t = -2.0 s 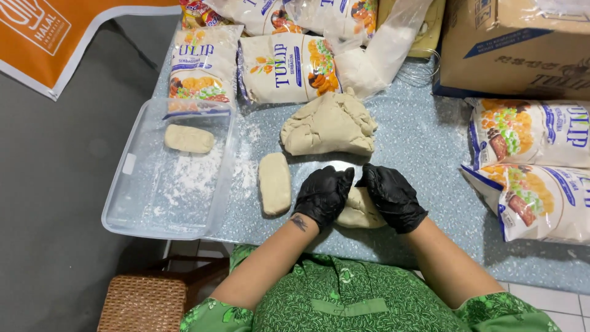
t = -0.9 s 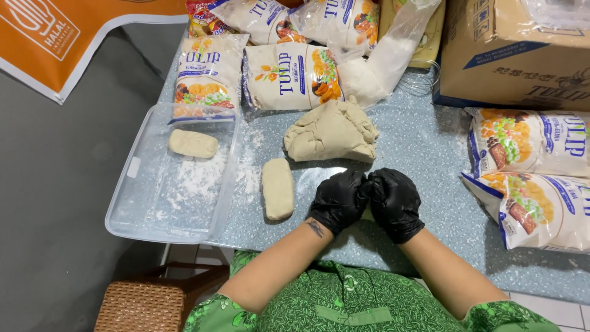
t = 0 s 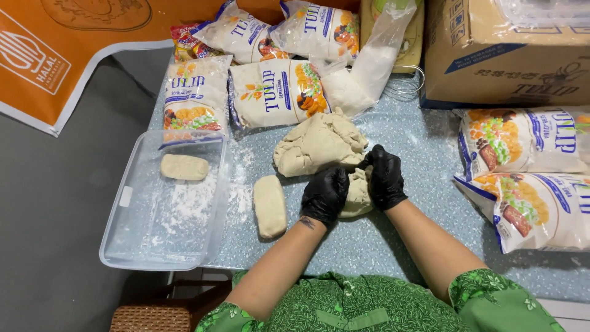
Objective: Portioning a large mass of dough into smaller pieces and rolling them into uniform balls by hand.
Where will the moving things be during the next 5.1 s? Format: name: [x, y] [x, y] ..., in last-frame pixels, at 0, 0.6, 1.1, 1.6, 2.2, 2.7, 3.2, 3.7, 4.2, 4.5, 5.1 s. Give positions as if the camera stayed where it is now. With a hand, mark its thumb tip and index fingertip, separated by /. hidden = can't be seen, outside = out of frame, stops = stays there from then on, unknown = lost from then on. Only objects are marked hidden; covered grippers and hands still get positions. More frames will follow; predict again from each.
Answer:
fist-sized portion of pale dough: [356, 194] [369, 205] [361, 209] [345, 186] [348, 193] [346, 195] [348, 203] [353, 203] [357, 199] [353, 202] [341, 189]
small lump of pale dough: hidden hidden [387, 180] [367, 140] [376, 141] stops
small ragged chunk of pale dough: hidden hidden hidden hidden hidden hidden hidden hidden hidden [388, 178] [378, 162]
left hand: [348, 168]/[343, 177] [376, 222]/[371, 181] [370, 217]/[356, 184] [350, 187]/[333, 162] [358, 193]/[349, 171] [353, 196]/[344, 175] [359, 213]/[346, 178] [365, 220]/[353, 193] [365, 217]/[351, 192] [360, 205]/[346, 186] [354, 187]/[334, 172]
right hand: [375, 148]/[362, 168] [391, 165]/[371, 176] [395, 149]/[389, 172] [372, 142]/[370, 118] [350, 176]/[349, 170] [356, 165]/[355, 174] [366, 182]/[366, 186] [372, 184]/[366, 186] [359, 186]/[365, 159] [379, 185]/[401, 151] [358, 126]/[362, 109]

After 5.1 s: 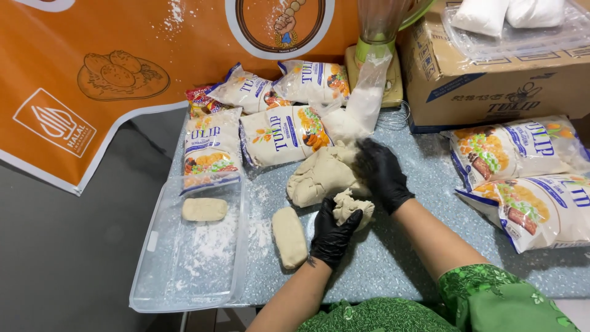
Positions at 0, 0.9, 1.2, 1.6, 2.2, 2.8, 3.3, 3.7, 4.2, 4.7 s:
fist-sized portion of pale dough: [352, 209] [337, 203] [340, 205] [346, 209] [352, 210] [336, 203] [335, 204] [324, 202] [333, 205] [363, 221]
small ragged chunk of pale dough: [381, 184] [359, 155] [359, 155] [360, 163] [354, 166] hidden hidden hidden hidden hidden
left hand: [364, 206]/[343, 195] [344, 200]/[324, 193] [345, 202]/[327, 196] [353, 205]/[334, 198] [360, 208]/[342, 198] [341, 205]/[321, 194] [344, 209]/[321, 195] [337, 205]/[308, 192] [344, 210]/[323, 194] [376, 231]/[365, 205]
right hand: [358, 154]/[359, 139] [364, 210]/[363, 208] [372, 145]/[372, 142] [362, 175]/[361, 157] [360, 176]/[365, 164] [379, 216]/[375, 208] [375, 213]/[366, 198] [346, 249]/[335, 225] [377, 238]/[386, 201] [387, 213]/[394, 185]

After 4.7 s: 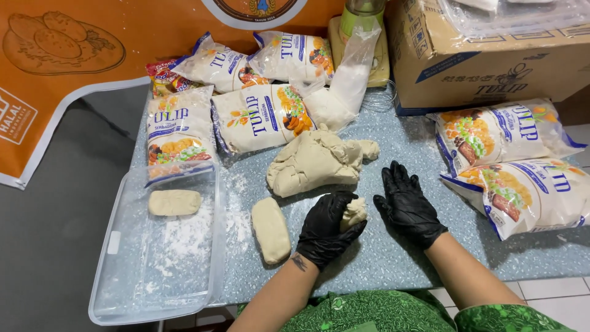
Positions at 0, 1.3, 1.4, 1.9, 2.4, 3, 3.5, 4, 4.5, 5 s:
fist-sized portion of pale dough: [352, 213] [321, 195] [319, 195] [315, 198] [326, 197] [326, 206] [355, 225] [347, 227] [340, 228] [333, 230]
left hand: [365, 223]/[354, 196] [327, 199]/[298, 184] [326, 197]/[297, 183] [323, 202]/[293, 187] [338, 204]/[315, 183] [307, 192]/[303, 173] [306, 192]/[303, 178] [304, 193]/[302, 180] [301, 193]/[302, 178] [284, 194]/[293, 178]
right hand: [374, 200]/[381, 170] [364, 207]/[354, 186] [369, 200]/[361, 179] [351, 202]/[363, 168] [354, 215]/[350, 186] [313, 190]/[319, 188] [351, 216]/[368, 216] [338, 230]/[350, 225] [332, 225]/[344, 224] [329, 222]/[330, 221]

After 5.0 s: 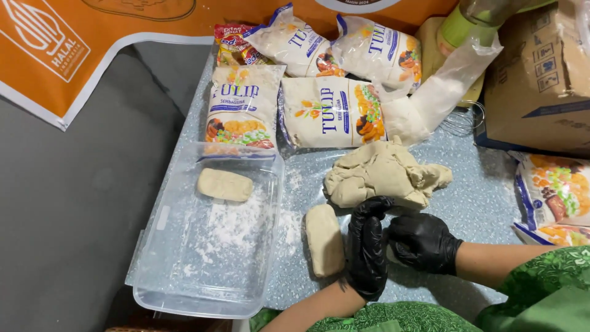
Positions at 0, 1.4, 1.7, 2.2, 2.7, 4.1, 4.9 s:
fist-sized portion of pale dough: [392, 252] [457, 260] [444, 246] [432, 232] [427, 239] [421, 259] [438, 266]
left hand: [373, 212]/[385, 197] [394, 235]/[387, 215] [366, 214]/[356, 200] [365, 194]/[355, 180] [416, 239]/[413, 212] [426, 254]/[418, 232] [426, 262]/[420, 244]
right hand: [390, 243]/[389, 241] [386, 242]/[405, 252] [381, 243]/[399, 248] [370, 235]/[382, 233] [423, 204]/[417, 220] [428, 223]/[422, 231] [433, 220]/[422, 219]

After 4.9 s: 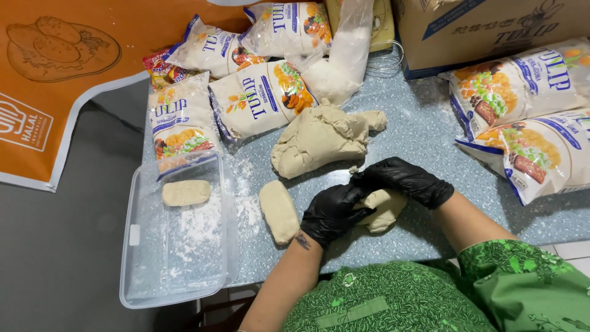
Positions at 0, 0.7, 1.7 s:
fist-sized portion of pale dough: [381, 208] [367, 187] [363, 190]
left hand: [370, 209]/[362, 194] [356, 194]/[356, 177] [359, 191]/[353, 175]
right hand: [363, 169]/[358, 171] [365, 157]/[361, 168] [371, 195]/[367, 189]

